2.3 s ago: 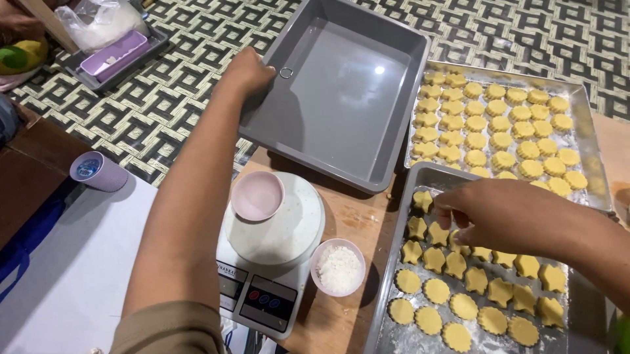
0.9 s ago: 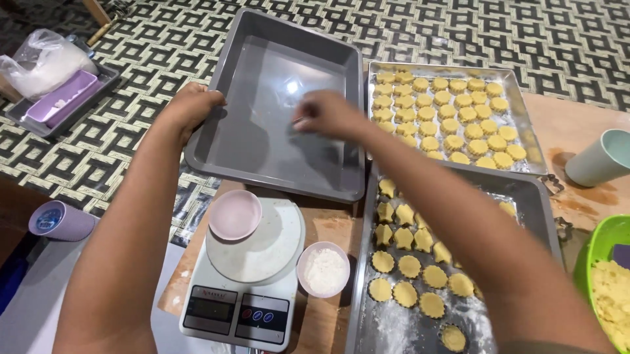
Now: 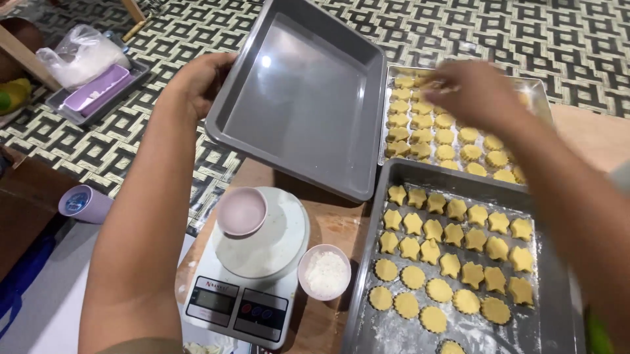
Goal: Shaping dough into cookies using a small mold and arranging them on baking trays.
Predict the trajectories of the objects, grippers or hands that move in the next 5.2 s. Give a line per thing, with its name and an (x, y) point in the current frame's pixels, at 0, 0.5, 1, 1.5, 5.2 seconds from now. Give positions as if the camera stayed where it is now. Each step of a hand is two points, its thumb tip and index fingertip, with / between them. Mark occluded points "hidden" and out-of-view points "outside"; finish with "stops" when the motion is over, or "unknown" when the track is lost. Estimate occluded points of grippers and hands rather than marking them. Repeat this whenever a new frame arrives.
dark gray empty baking tray: (303, 96) (297, 98) (295, 103) (286, 100) hidden
light gray empty baking tray: hidden hidden hidden (290, 123) (343, 117)
left hand: (230, 57)/(239, 70) (228, 58)/(236, 77) (216, 80)/(224, 99) (197, 130)/(208, 104) unknown
right hand: (428, 97)/(431, 90) (260, 171)/(257, 160) (244, 166)/(245, 158) (235, 140)/(220, 127) unknown

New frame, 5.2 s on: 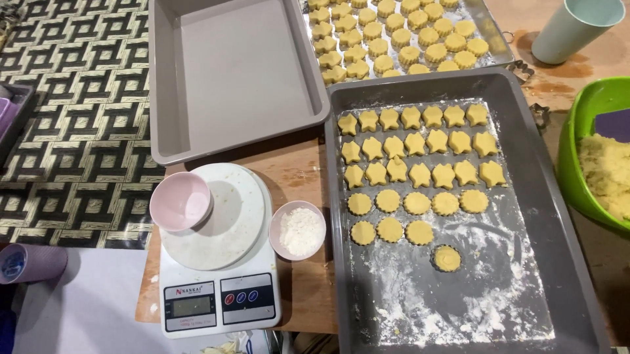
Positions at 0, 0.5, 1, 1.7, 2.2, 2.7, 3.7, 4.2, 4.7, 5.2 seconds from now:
round fluted cookie mold with dough: (447, 259) (447, 259) (421, 258) (429, 288) (447, 271) (440, 255) (443, 277) (455, 304) (447, 288) (439, 295)

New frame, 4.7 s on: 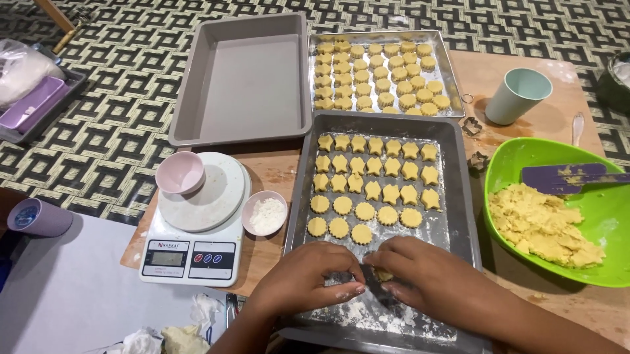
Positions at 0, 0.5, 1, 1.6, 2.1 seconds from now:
right hand: (392, 293)/(370, 263) (529, 197)/(529, 170) (503, 209)/(495, 204) (514, 207)/(511, 194) (495, 198)/(513, 225)

